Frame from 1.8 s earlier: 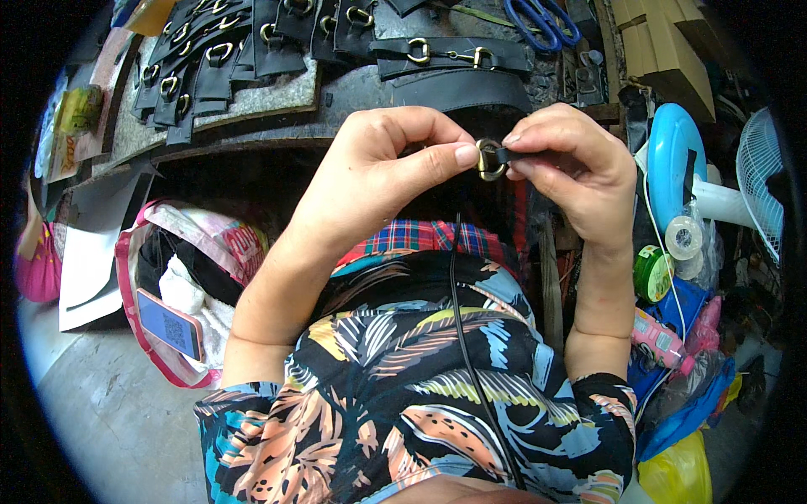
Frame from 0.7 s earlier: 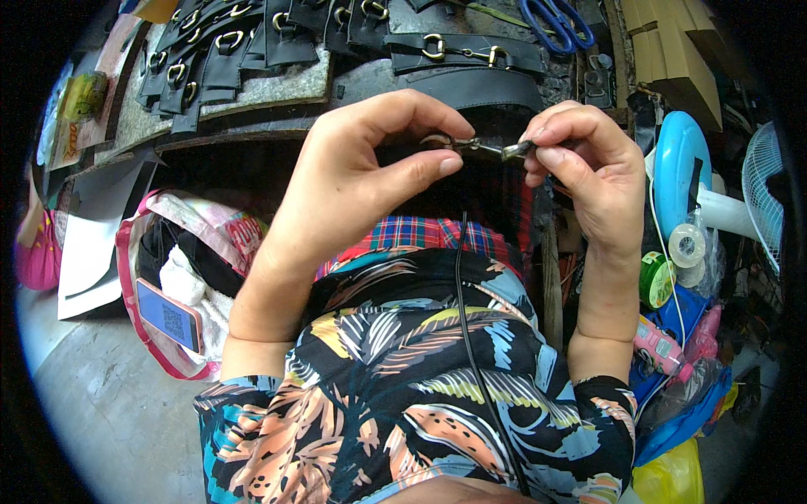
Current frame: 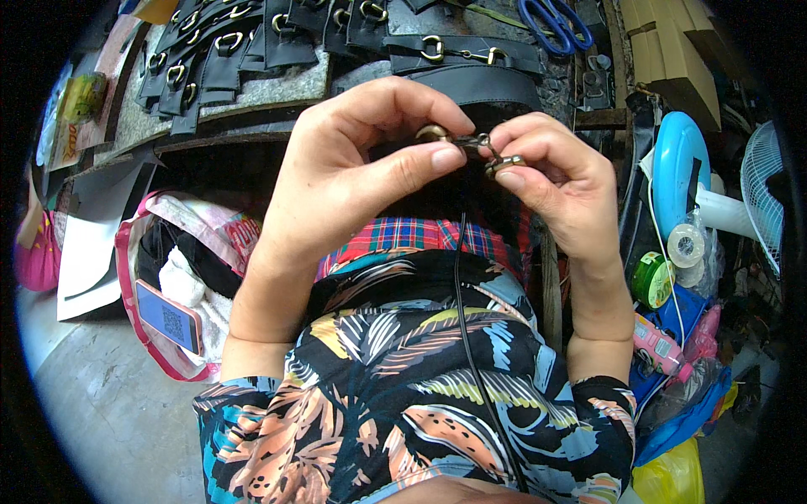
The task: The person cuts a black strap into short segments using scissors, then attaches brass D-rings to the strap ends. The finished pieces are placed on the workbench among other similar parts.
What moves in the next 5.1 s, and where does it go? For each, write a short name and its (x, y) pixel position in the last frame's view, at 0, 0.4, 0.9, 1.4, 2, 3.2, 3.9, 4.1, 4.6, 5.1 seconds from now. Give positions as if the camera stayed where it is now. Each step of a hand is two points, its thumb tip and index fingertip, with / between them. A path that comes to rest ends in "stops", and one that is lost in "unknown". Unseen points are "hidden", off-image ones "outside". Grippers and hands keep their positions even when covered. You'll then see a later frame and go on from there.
brass horsebit buckle with black strap tabs: (485, 142) (477, 132) (483, 172) (488, 88) (477, 101) (479, 96) (479, 97) (479, 97) (485, 97) (484, 67)
blue-handled scissors: (549, 18) (549, 18) (549, 18) (549, 18) (549, 18) (549, 18) (538, 12) (566, 15) (622, 58) (552, 34)
left hand: (460, 161)/(463, 127) (454, 147)/(455, 106) (463, 192)/(460, 152) (451, 100)/(455, 68) (436, 106)/(435, 91) (396, 111)/(397, 82) (401, 109)/(400, 93) (402, 110)/(401, 92) (441, 117)/(448, 92) (470, 87)/(463, 57)
right hand: (496, 177)/(495, 161) (514, 146)/(514, 119) (500, 200)/(503, 138) (530, 94)/(526, 77) (527, 101)/(530, 90) (504, 100)/(510, 86) (556, 36)/(566, 18) (579, 34)/(575, 25) (549, 129)/(578, 62) (482, 90)/(518, 36)

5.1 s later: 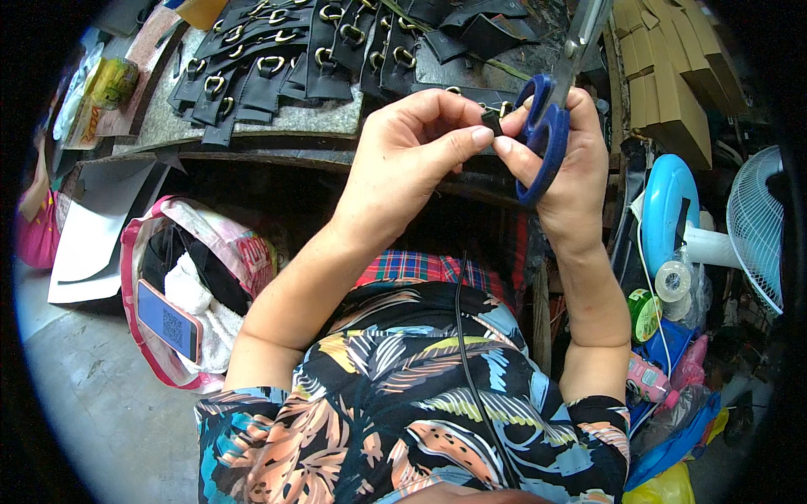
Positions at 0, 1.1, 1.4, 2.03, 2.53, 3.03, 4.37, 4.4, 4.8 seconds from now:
brass horsebit buckle with black strap tabs: (496, 118) (515, 150) (508, 145) (492, 135) (478, 128) (476, 135) (478, 148) (482, 154) (498, 147)
blue-handled scissors: (557, 94) (592, 111) (591, 117) (608, 125) (542, 217) (548, 221) (572, 108) stops
left hand: (484, 138)/(479, 109) (504, 143)/(499, 150) (505, 141)/(488, 151) (525, 155)/(514, 128) (487, 118)/(471, 91) (484, 124)/(477, 96) (478, 108)/(479, 68) (480, 104)/(484, 66) (434, 129)/(438, 117)
right hand: (493, 142)/(528, 94) (517, 147)/(559, 100) (512, 152)/(551, 106) (522, 146)/(568, 103) (528, 281)/(537, 239) (525, 273)/(563, 238) (513, 145)/(526, 101) (497, 152)/(506, 109) (505, 175)/(505, 130)

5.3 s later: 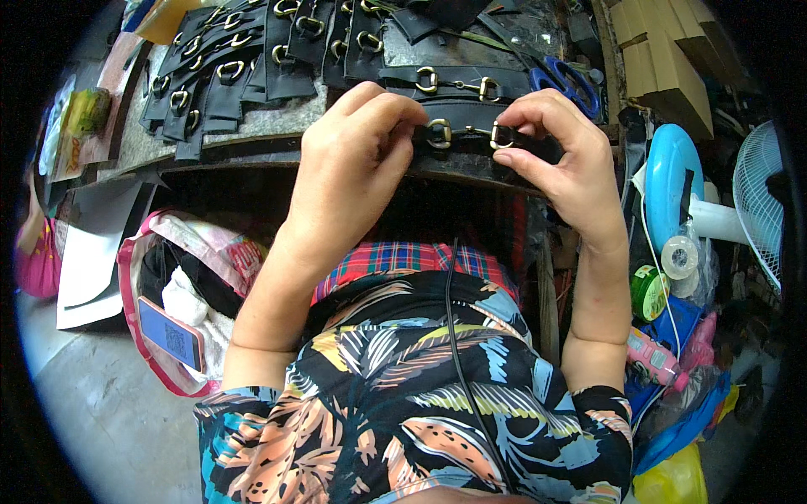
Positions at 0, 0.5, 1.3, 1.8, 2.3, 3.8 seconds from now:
brass horsebit buckle with black strap tabs: (469, 131) (474, 128) (490, 110) (480, 106) (484, 107) (465, 114)
blue-handled scissors: (559, 78) (559, 78) (559, 78) (559, 78) (559, 78) (564, 190)
left hand: (403, 132)/(417, 116) (396, 137)/(412, 117) (466, 112)/(478, 100) (501, 119)/(481, 104) (485, 109)/(484, 95) (484, 86)/(481, 89)
right hand: (502, 151)/(507, 123) (514, 115)/(512, 105) (515, 115)/(509, 91) (511, 117)/(503, 107) (512, 112)/(503, 102) (556, 237)/(578, 206)

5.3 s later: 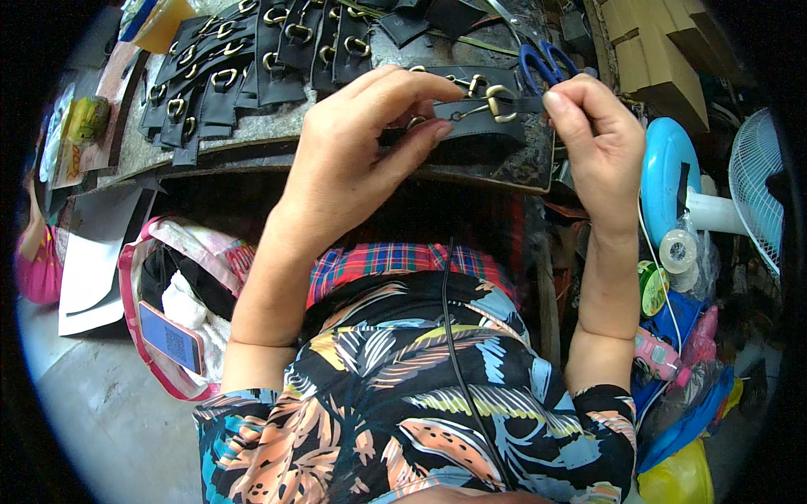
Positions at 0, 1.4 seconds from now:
left hand: (434, 129)/(452, 95) (406, 145)/(404, 115)
right hand: (543, 96)/(549, 108) (515, 135)/(513, 118)

